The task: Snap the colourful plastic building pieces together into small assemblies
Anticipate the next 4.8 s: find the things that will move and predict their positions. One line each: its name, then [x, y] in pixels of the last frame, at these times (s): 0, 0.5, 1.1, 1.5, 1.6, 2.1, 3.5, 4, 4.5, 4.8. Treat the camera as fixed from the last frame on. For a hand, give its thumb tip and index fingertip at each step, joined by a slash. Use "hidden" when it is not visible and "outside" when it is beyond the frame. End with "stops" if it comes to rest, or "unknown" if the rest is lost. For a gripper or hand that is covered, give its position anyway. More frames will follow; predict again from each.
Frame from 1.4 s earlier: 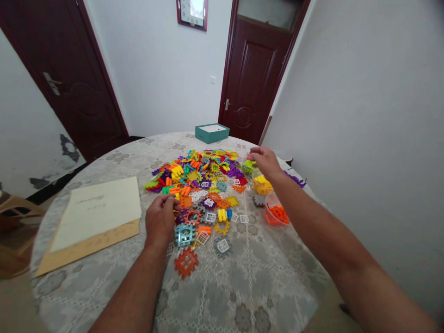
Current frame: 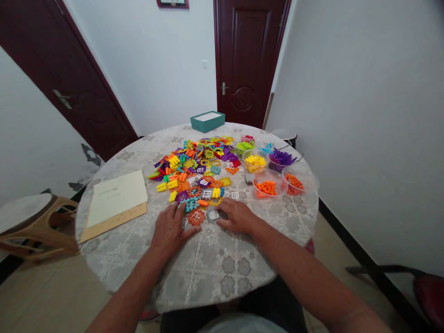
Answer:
yellow ridged building piece: [173, 196] [173, 196] [172, 198] [176, 197] [175, 198] [200, 193] hidden hidden hidden hidden
bunch of yellow ridged pieces: [167, 186] [167, 186] [167, 186] [167, 186] [167, 186] [167, 186] [173, 181] [174, 183] [198, 184] [208, 191]
left hand: [197, 225]/[186, 204] [198, 218]/[191, 202] [173, 205]/[171, 197] [177, 198]/[174, 198] [176, 198]/[173, 198] [198, 195]/[200, 193] [175, 186]/[172, 175] [177, 186]/[175, 178] [199, 179]/[202, 179] [209, 186]/[211, 184]
right hand: [218, 222]/[217, 212] [226, 214]/[219, 212] [226, 199]/[221, 188] [216, 195]/[213, 185] [217, 194]/[214, 185] [213, 197]/[207, 190] [219, 196]/[214, 192] [218, 192]/[215, 192] [215, 192]/[213, 189] [216, 192]/[213, 184]

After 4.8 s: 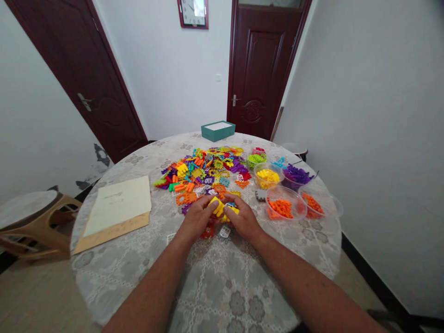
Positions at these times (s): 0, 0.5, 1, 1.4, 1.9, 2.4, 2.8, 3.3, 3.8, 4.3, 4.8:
yellow ridged building piece: [232, 211] [235, 208] [247, 197] hidden hidden hidden hidden hidden hidden hidden hidden
bunch of yellow ridged pieces: [218, 207] [218, 207] [210, 202] [211, 202] [212, 202] [216, 203] [221, 207] [222, 211] [229, 212] [269, 168] [269, 172]
left hand: [219, 201]/[220, 198] [222, 210]/[220, 201] [211, 202]/[210, 193] [211, 205]/[211, 193] [212, 204]/[211, 192] [216, 206]/[214, 194] [219, 209]/[220, 196] [216, 212]/[221, 193] [221, 213]/[227, 204] [210, 204]/[213, 201] [196, 197]/[199, 193]
right hand: [226, 209]/[223, 198] [228, 205]/[225, 205] [238, 191]/[237, 199] [269, 161]/[270, 169] [276, 165]/[271, 163] [224, 208]/[220, 197] [224, 207]/[225, 206] [224, 218]/[222, 203] [228, 219]/[224, 209] [269, 173]/[267, 167] [277, 172]/[273, 167]

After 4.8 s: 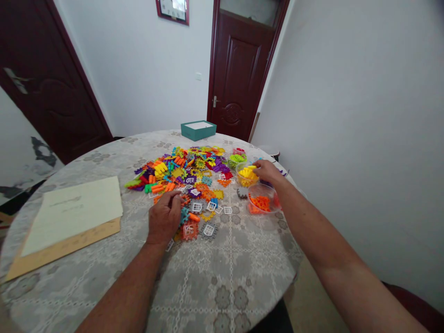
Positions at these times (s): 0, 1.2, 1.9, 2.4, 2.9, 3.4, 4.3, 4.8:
left hand: [178, 197]/[181, 193] [150, 198]/[151, 193] [153, 198]/[154, 193] [154, 198]/[155, 193] [158, 197]/[159, 193] [159, 198]/[161, 194] [163, 199]/[167, 195] [167, 199]/[170, 195]
right hand: [257, 171]/[253, 167] [226, 195]/[223, 192] [184, 230]/[183, 219] [192, 223]/[190, 219] [192, 224]/[190, 220] [193, 224]/[190, 221] [194, 225]/[191, 222] [197, 220]/[193, 217]

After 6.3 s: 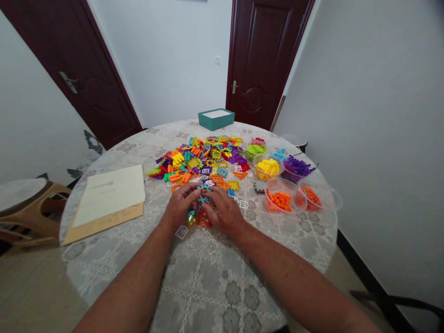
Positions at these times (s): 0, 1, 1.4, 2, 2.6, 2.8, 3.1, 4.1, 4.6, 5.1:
light blue gear piece: [204, 192] [191, 185] [180, 184] [176, 189] [183, 196] hidden hidden hidden hidden hidden
left hand: [201, 192]/[202, 189] [187, 183]/[191, 185] [178, 186]/[177, 185] [177, 189]/[177, 184] [177, 197]/[180, 190] unknown
right hand: [205, 206]/[203, 194] [211, 204]/[205, 193] [213, 206]/[211, 196] [210, 206]/[208, 199] [199, 200]/[194, 198] [209, 190]/[204, 184] [224, 177]/[223, 173] [224, 186]/[222, 186] [221, 194]/[221, 193] [219, 194]/[221, 194]

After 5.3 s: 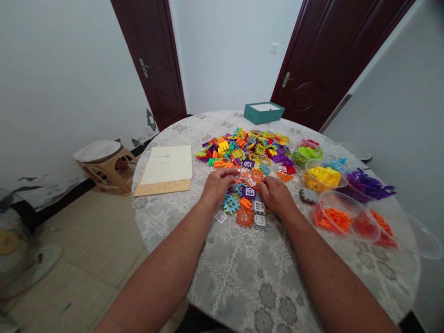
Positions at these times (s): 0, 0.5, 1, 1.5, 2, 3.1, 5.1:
orange lattice building piece: [234, 177] [233, 175] [235, 174] [237, 177] [243, 179] [243, 178] [233, 178]
left hand: [236, 176]/[237, 171] [237, 177]/[233, 166] [238, 181]/[236, 168] [240, 180]/[236, 170] [242, 181]/[240, 176] [245, 181]/[244, 173] [233, 180]/[233, 172]
right hand: [261, 184]/[261, 188] [273, 174]/[271, 182] [275, 172]/[272, 180] [272, 171]/[268, 177] [257, 181]/[254, 178] [252, 186]/[252, 182] unknown

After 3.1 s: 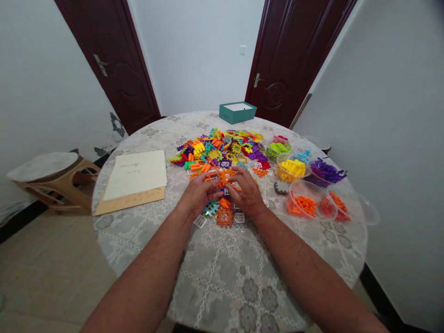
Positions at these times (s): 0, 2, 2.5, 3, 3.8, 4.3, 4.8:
orange lattice building piece: [219, 179] [210, 181] [199, 176] [192, 176] [183, 176] [181, 175] [186, 178]
left hand: [221, 183]/[220, 175] [210, 183]/[209, 175] [196, 174]/[195, 171] [186, 171]/[185, 170] [175, 169]/[179, 168] [174, 170]/[176, 169] [180, 170]/[183, 171]

